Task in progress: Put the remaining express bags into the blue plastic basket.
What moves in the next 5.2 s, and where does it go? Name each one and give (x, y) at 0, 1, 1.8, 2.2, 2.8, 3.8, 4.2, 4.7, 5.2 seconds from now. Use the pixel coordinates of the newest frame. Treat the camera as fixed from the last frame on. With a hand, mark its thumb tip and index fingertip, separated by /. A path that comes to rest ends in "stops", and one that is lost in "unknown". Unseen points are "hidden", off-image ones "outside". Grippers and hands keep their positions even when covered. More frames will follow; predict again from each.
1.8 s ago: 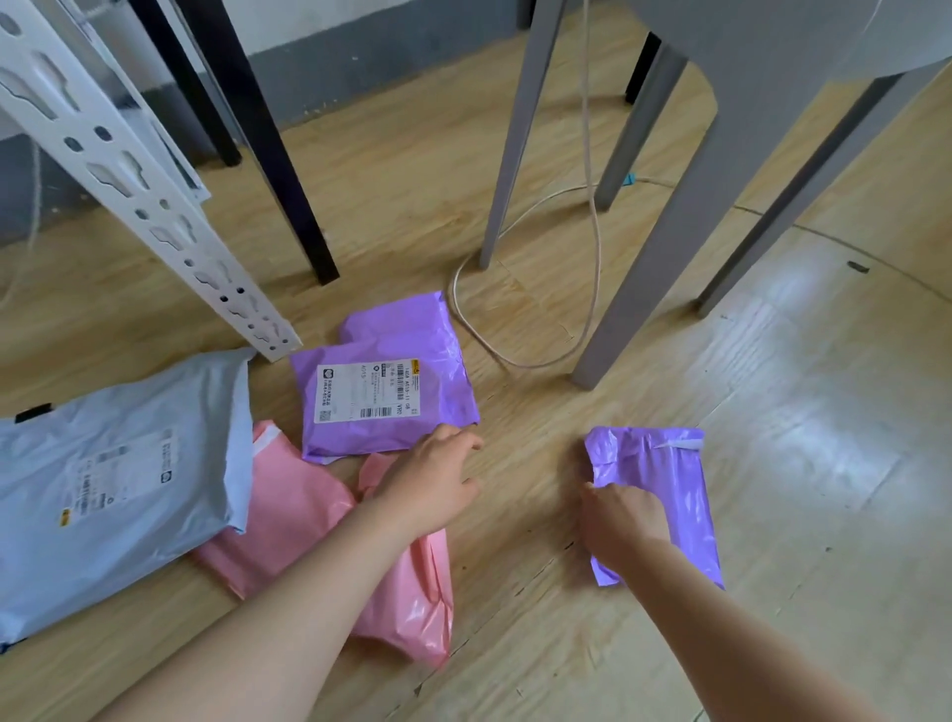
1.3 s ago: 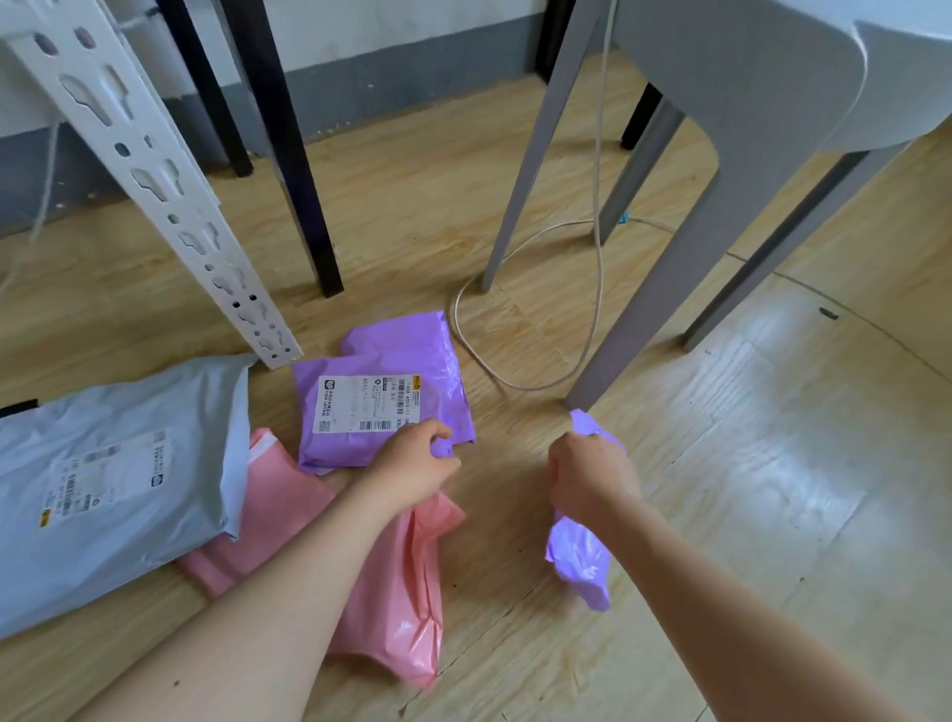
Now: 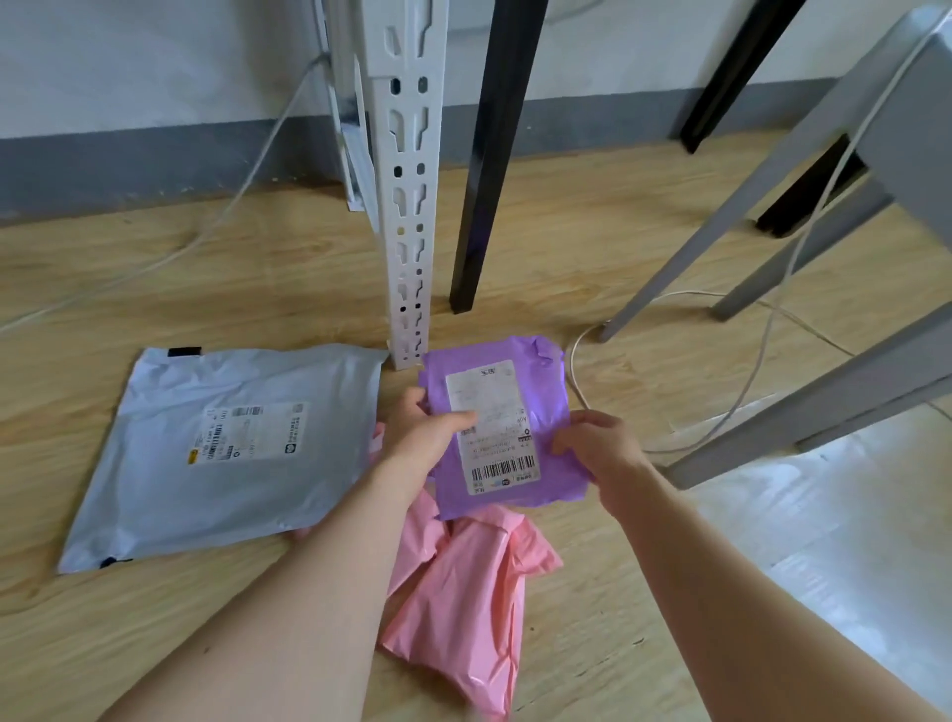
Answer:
purple express bag: (498, 426) (462, 358) (418, 360) (402, 369) hidden hidden hidden hidden hidden
purple express bag: (490, 430) (490, 430) (486, 436) (540, 450) hidden hidden hidden hidden hidden
left hand: (475, 414)/(450, 394) (414, 369)/(404, 371) (374, 379)/(370, 372) (319, 374)/(329, 349) unknown
right hand: (548, 450)/(550, 439) (584, 449)/(591, 420) (512, 405)/(505, 374) (573, 424)/(552, 414) unknown

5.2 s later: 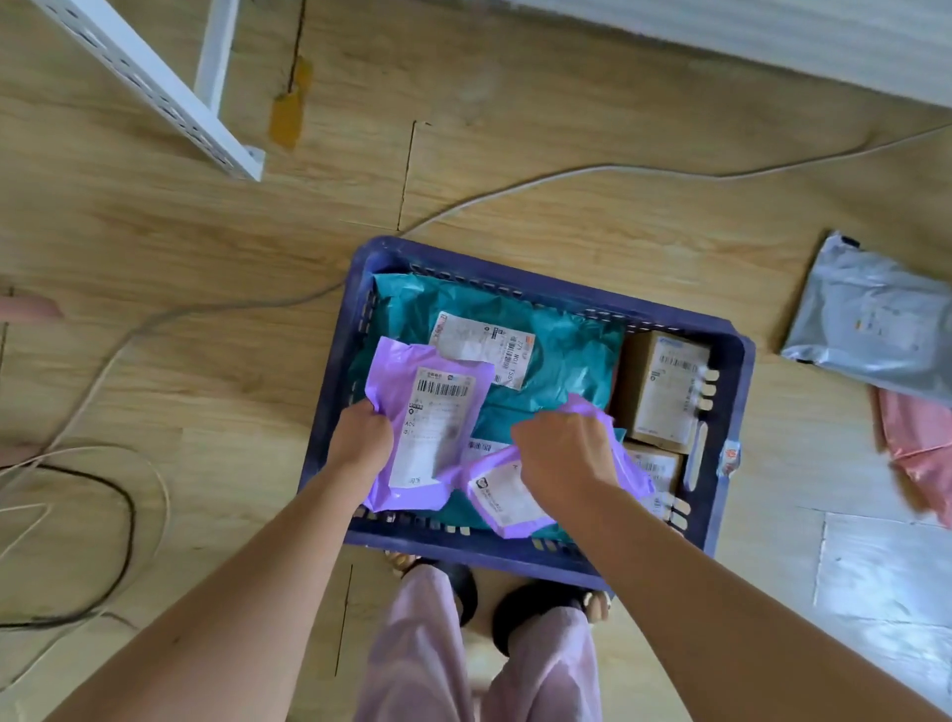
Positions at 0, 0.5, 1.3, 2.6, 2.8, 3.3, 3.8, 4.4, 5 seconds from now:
purple express bag: (427, 424) (404, 435) (397, 454) (396, 452) (396, 452) (396, 452) hidden hidden hidden
left hand: (364, 429)/(379, 435) (375, 396)/(390, 393) (439, 432)/(461, 399) (420, 500)/(457, 444) (455, 493)/(477, 435) (912, 416)/(936, 355) outside outside outside
right hand: (545, 440)/(526, 441) (583, 434)/(565, 401) (586, 440)/(574, 436) (552, 512)/(518, 440) (568, 479)/(548, 419) outside outside outside outside

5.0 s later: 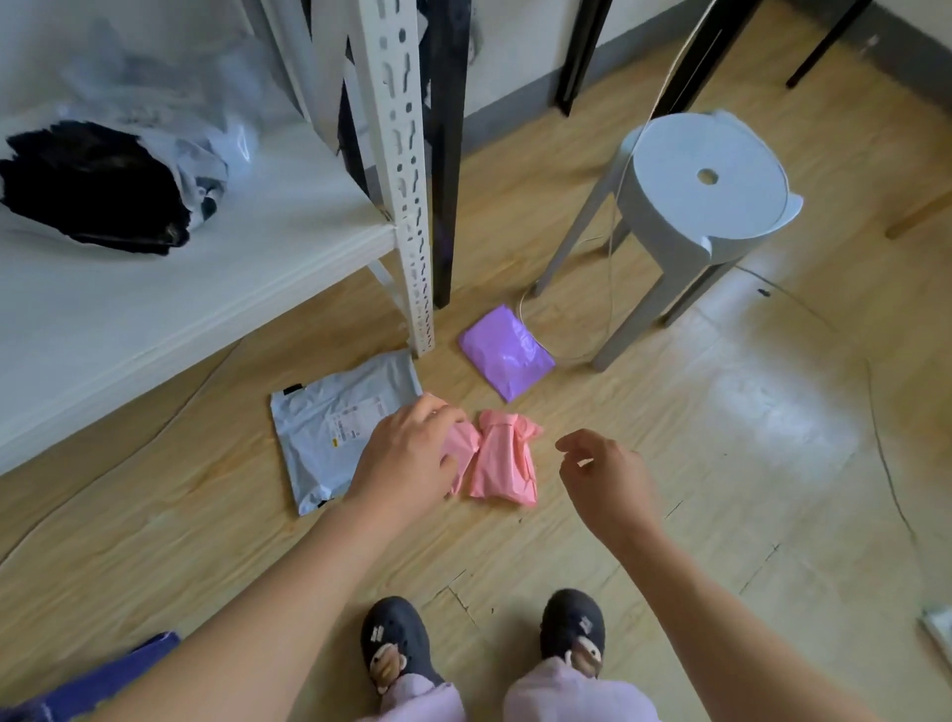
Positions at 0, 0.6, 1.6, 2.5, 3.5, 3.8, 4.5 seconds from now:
purple express bag: (506, 353) (506, 353) (494, 371) (486, 365) (513, 382) (517, 385) (515, 369)
pink express bag: (461, 450) (461, 450) (461, 450) (461, 450) (439, 437) (440, 439) (454, 433)
left hand: (451, 447)/(462, 411) (463, 405)/(465, 381) (459, 400)/(457, 380) (444, 397)/(443, 373) (485, 438)/(485, 419) (464, 454)/(475, 426) (473, 425)/(471, 419)
right hand: (573, 457)/(556, 437) (506, 386)/(507, 377) (508, 398)/(504, 387) (519, 345)/(512, 338) (531, 385)/(530, 377) (536, 388)/(534, 380) (531, 368)/(529, 360)

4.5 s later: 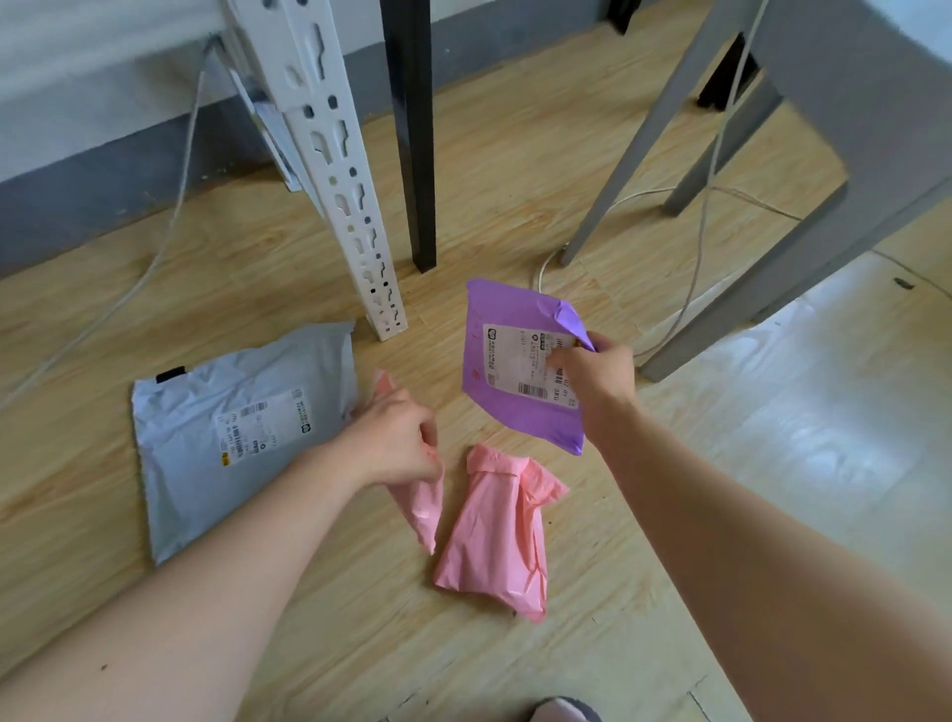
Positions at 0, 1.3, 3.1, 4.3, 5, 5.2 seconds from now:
purple express bag: (525, 365) hidden hidden outside outside outside
pink express bag: (409, 469) hidden hidden hidden outside outside

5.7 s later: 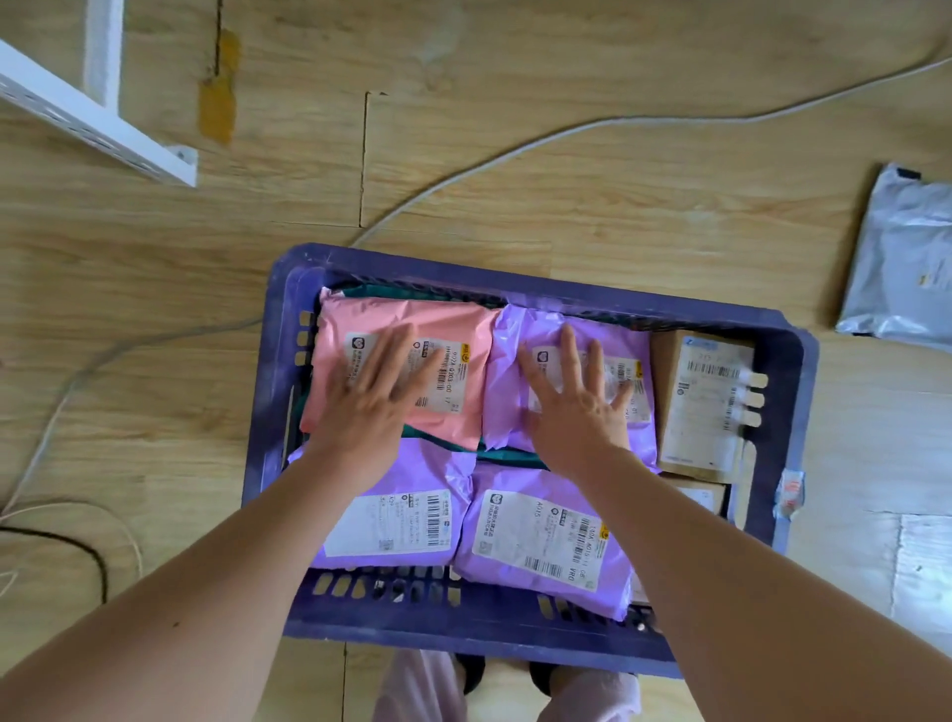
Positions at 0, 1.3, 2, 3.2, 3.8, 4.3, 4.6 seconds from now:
large gray express bag: (910, 268) (910, 268) (910, 268) (910, 268) (938, 285) outside outside
left hand: (370, 410)/(438, 336) (888, 563)/outside unknown
right hand: (523, 403)/(523, 339) outside unknown

